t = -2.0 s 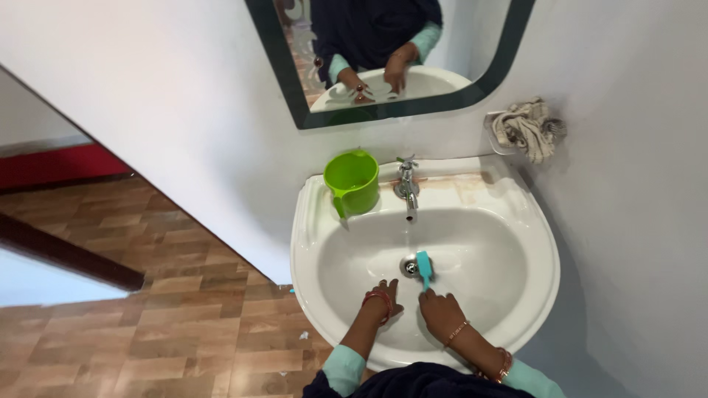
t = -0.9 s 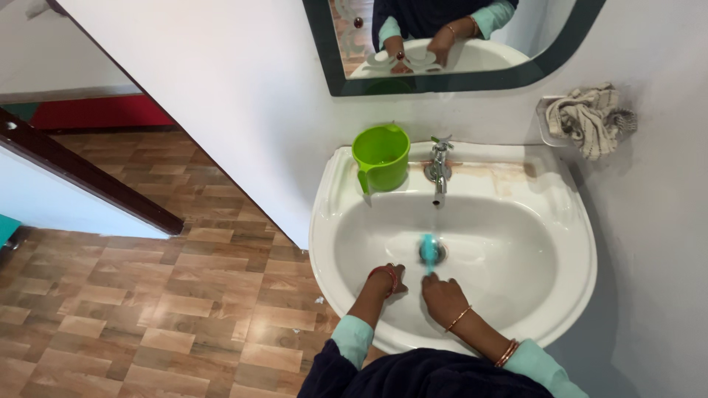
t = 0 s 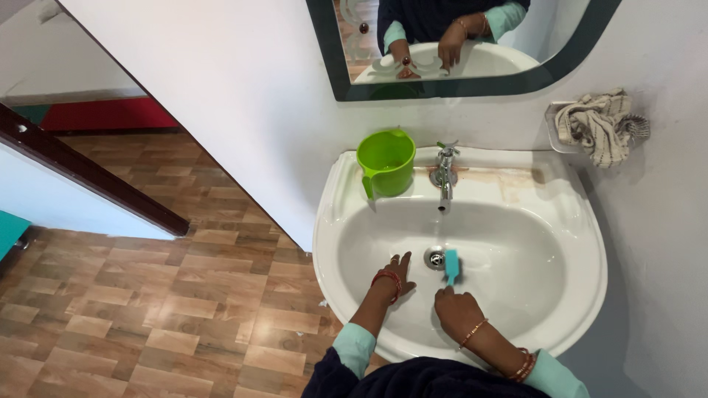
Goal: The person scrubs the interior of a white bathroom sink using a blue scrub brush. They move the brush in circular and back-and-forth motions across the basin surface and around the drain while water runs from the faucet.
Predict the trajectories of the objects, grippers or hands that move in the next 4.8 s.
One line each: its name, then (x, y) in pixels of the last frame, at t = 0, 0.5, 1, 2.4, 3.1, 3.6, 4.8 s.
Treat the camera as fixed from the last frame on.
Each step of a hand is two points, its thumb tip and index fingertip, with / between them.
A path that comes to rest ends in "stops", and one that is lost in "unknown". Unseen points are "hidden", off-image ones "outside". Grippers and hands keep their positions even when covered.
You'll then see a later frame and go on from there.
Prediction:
blue scrub brush: (451, 281) (435, 286) (421, 284) (455, 290) (435, 273) (443, 289) (419, 286)
left hand: (413, 285)/(406, 251) (413, 287)/(408, 255) (412, 288)/(408, 260) (415, 290)/(413, 258) (410, 300)/(408, 275) (409, 297)/(408, 266) (401, 294)/(407, 277)
right hand: (447, 307)/(444, 297) (442, 311)/(438, 303) (436, 309)/(429, 296) (449, 319)/(446, 308) (439, 309)/(435, 295) (437, 320)/(435, 306) (427, 326)/(421, 304)

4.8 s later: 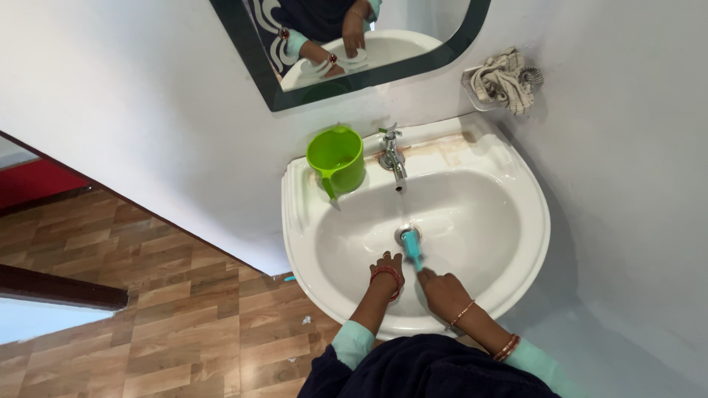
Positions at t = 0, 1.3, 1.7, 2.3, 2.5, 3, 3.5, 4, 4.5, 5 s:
blue scrub brush: (416, 261) (402, 273) (438, 273) (399, 264) (427, 262) (401, 253) (386, 249) (384, 246) (381, 249) (384, 263)
left hand: (398, 277)/(397, 260) (423, 292)/(413, 281) (453, 296)/(439, 284) (418, 282)/(412, 274) (437, 287)/(431, 277) (420, 275)/(415, 266) (404, 275)/(403, 265) (399, 272)/(396, 261) (397, 273)/(393, 265) (407, 288)/(403, 279)
right hand: (435, 293)/(423, 277) (438, 280)/(436, 263) (443, 282)/(437, 269) (441, 272)/(435, 255) (440, 272)/(435, 254) (440, 273)/(436, 257) stops

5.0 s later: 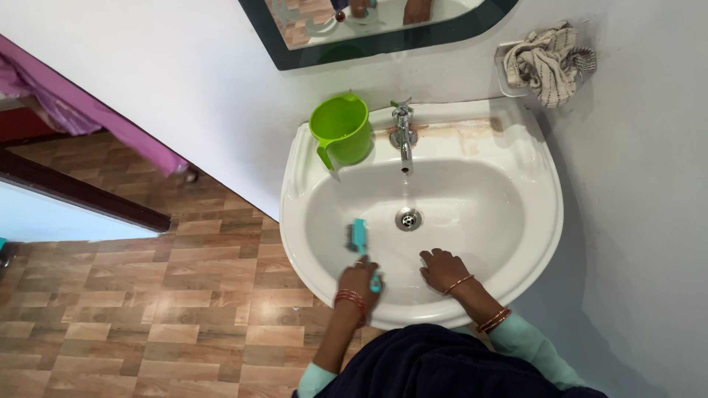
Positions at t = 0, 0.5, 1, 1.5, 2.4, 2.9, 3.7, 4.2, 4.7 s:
blue scrub brush: (362, 250) (385, 260) (390, 267) (403, 256) (405, 253) (437, 198) (448, 205) (439, 197) (433, 189)
left hand: (378, 279)/(378, 269) (394, 281)/(391, 271) (397, 290)/(397, 281) (405, 282)/(404, 269) (391, 245)/(392, 228) (414, 251)/(411, 232) (407, 247)/(402, 224) (410, 247)/(404, 225) (415, 243)/(407, 224)
right hand: (423, 270)/(424, 256) (421, 273)/(422, 257) (421, 272)/(422, 257) (416, 270)/(413, 255) (424, 255)/(418, 249) (465, 214)/(460, 204) (470, 218)/(466, 206) (466, 216)/(462, 203) (462, 214)/(458, 200)

